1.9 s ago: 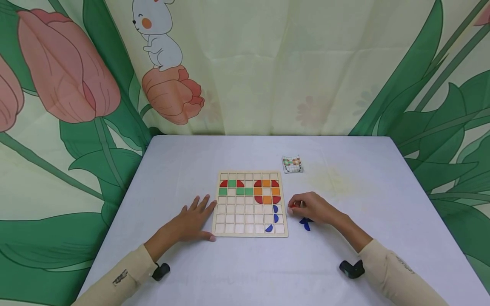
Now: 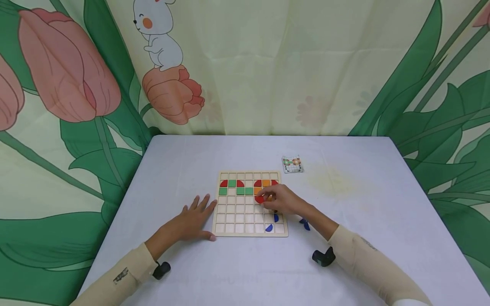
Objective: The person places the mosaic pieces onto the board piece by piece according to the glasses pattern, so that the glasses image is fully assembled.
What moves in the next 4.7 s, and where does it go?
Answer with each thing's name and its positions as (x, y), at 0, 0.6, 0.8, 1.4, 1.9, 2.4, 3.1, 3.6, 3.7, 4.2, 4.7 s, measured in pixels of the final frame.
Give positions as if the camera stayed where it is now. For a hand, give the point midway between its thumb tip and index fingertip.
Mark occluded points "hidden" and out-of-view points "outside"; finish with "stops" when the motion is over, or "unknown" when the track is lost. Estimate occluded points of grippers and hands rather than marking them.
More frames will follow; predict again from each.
red quarter-circle piece: (260, 199) (250, 196) (246, 198) (232, 201) (226, 200) (224, 198) stops
right hand: (262, 203) (251, 200) (248, 201) (234, 205) (229, 203) (226, 202) (226, 201) (226, 202) (226, 202) (241, 200) (273, 205)

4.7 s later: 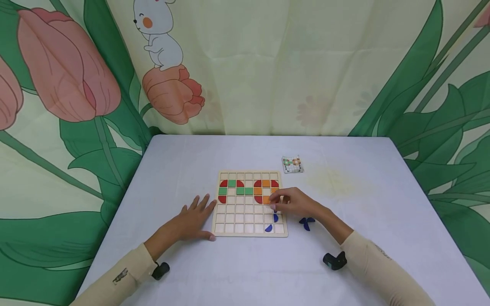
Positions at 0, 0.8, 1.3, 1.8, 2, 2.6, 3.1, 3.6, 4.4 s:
green square piece: hidden (308, 212) (308, 212) (305, 208) (300, 207) (280, 204) (267, 200) (257, 197) (236, 198)
right hand: (272, 206) (311, 213) (310, 214) (305, 211) (300, 210) (282, 206) (269, 202) (259, 199) (239, 200)

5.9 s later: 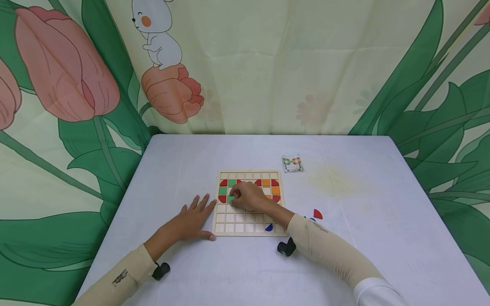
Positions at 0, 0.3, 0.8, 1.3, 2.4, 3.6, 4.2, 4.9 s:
red quarter-circle piece: (318, 214) (318, 214) (318, 214) (318, 214) (317, 213) (287, 206) (268, 204) (253, 200)
right hand: (232, 201) (232, 201) (250, 200) (294, 203) (319, 217) (288, 209) (270, 204) (256, 202)

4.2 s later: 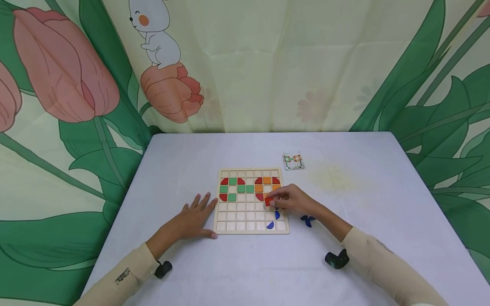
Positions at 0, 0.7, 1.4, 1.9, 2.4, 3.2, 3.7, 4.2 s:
red quarter-circle piece: (269, 201) (254, 198) (245, 197) (242, 196) stops
right hand: (271, 202) (256, 200) (248, 198) (243, 198) (241, 199) (241, 199) (241, 199) (262, 192)

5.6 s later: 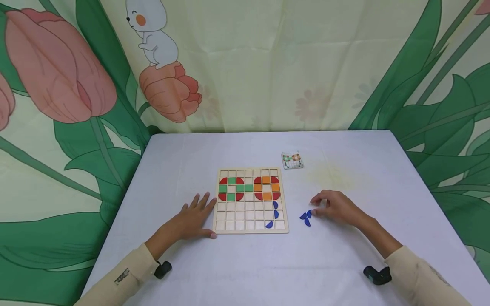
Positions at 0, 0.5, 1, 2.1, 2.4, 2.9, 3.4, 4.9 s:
blue half-circle piece: (309, 214) (309, 212) (308, 212) (278, 206) (265, 205) (243, 205) (227, 205) (224, 206)
right hand: (315, 210) (314, 215) (310, 216) (280, 209) (267, 208) (243, 209) (227, 210) (233, 204)

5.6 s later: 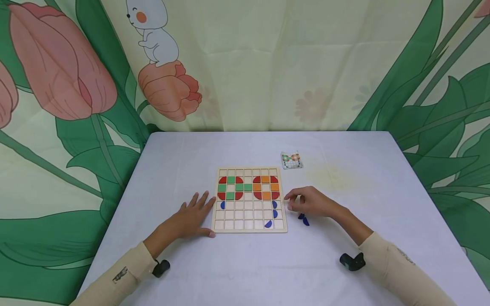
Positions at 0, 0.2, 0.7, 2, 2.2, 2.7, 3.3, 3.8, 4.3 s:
blue half-circle piece: (305, 222) (305, 222) (305, 220) (287, 210) (281, 210) (264, 213) (238, 212) (223, 214) (222, 214)
right hand: (289, 206) (299, 210) (309, 223) (289, 214) (282, 216) (266, 217) (240, 215) (225, 218) (222, 217)

